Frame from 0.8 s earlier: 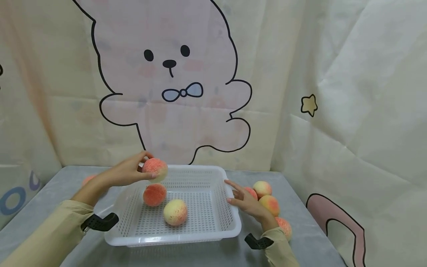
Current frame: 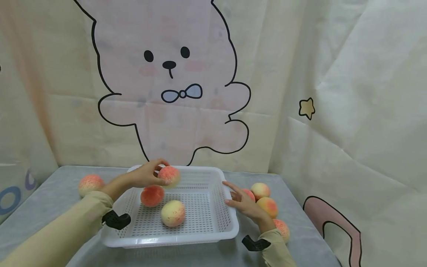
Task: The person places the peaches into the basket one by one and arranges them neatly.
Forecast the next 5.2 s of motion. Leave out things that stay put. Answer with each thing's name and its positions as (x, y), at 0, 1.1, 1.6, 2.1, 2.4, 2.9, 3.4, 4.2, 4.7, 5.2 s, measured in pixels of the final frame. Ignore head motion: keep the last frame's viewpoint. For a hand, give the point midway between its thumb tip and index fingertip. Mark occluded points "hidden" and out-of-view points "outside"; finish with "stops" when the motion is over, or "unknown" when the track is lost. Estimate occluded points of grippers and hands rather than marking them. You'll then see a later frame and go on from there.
pink and yellow speckled peach: (169, 177) (174, 188) (174, 190) (171, 193) stops
left hand: (172, 177) (176, 188) (177, 191) (175, 192) (174, 191) (172, 186) (169, 178) (158, 169) (140, 163) (120, 159)

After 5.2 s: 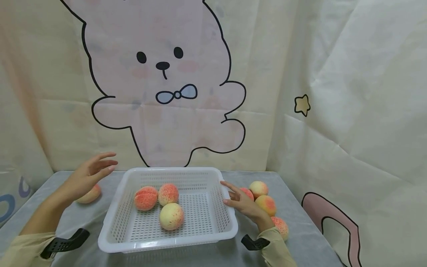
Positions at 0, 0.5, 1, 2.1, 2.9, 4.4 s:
pink and yellow speckled peach: (89, 194) (89, 194) (89, 194) (89, 190) (88, 190) (98, 169)
left hand: (115, 162) (100, 165) (98, 169) (88, 180) (89, 187) (100, 166)

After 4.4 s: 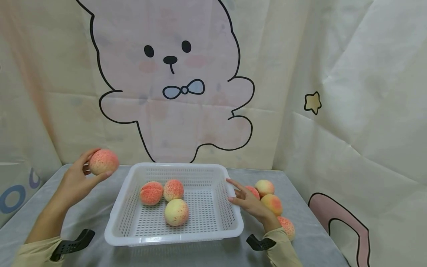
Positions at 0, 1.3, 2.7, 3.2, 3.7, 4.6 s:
pink and yellow speckled peach: (104, 163) (126, 172) (147, 200) (147, 207) (145, 214) (144, 216)
left hand: (106, 160) (131, 170) (151, 202) (151, 207) (149, 214) (146, 217)

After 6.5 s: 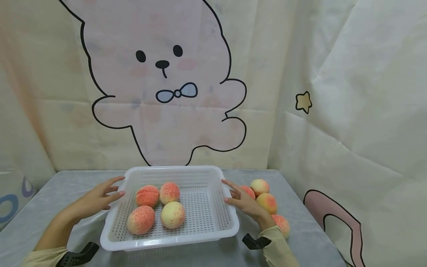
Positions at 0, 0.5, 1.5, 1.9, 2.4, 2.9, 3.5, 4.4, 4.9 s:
reddish pink peach: (248, 194) (248, 194) (248, 194) (248, 194) (248, 194) (248, 194) (242, 198) (239, 203) (239, 196)
right hand: (225, 190) (226, 190) (226, 191) (226, 191) (244, 180) (248, 186) (244, 190) (239, 200) (239, 193)

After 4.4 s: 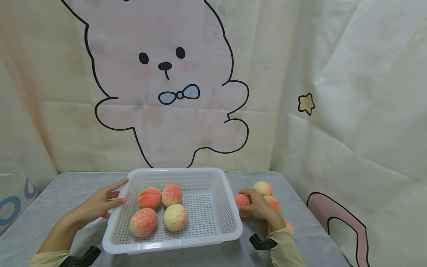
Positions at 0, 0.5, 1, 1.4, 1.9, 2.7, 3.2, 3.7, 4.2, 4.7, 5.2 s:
reddish pink peach: (243, 205) (243, 198) (246, 190) (246, 183) (241, 177) (215, 171) (201, 176) (195, 190) (192, 194) stops
right hand: (242, 202) (242, 196) (245, 185) (245, 178) (240, 172) (214, 166) (200, 172) (195, 188) (192, 191) (194, 188) (210, 175)

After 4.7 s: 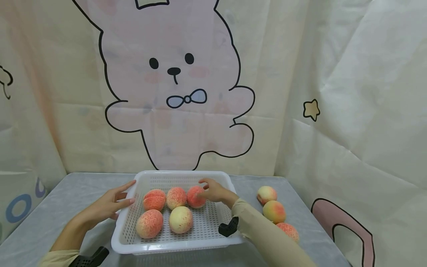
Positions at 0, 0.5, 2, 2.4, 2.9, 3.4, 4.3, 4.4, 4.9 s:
red speckled peach: (288, 234) hidden (286, 237) (286, 222) (267, 201) (228, 196) (204, 215) (201, 218) (198, 228)
right hand: (200, 191) (215, 178) (287, 231) (286, 221) (267, 201) (227, 197) (203, 214) (202, 216) (198, 230)

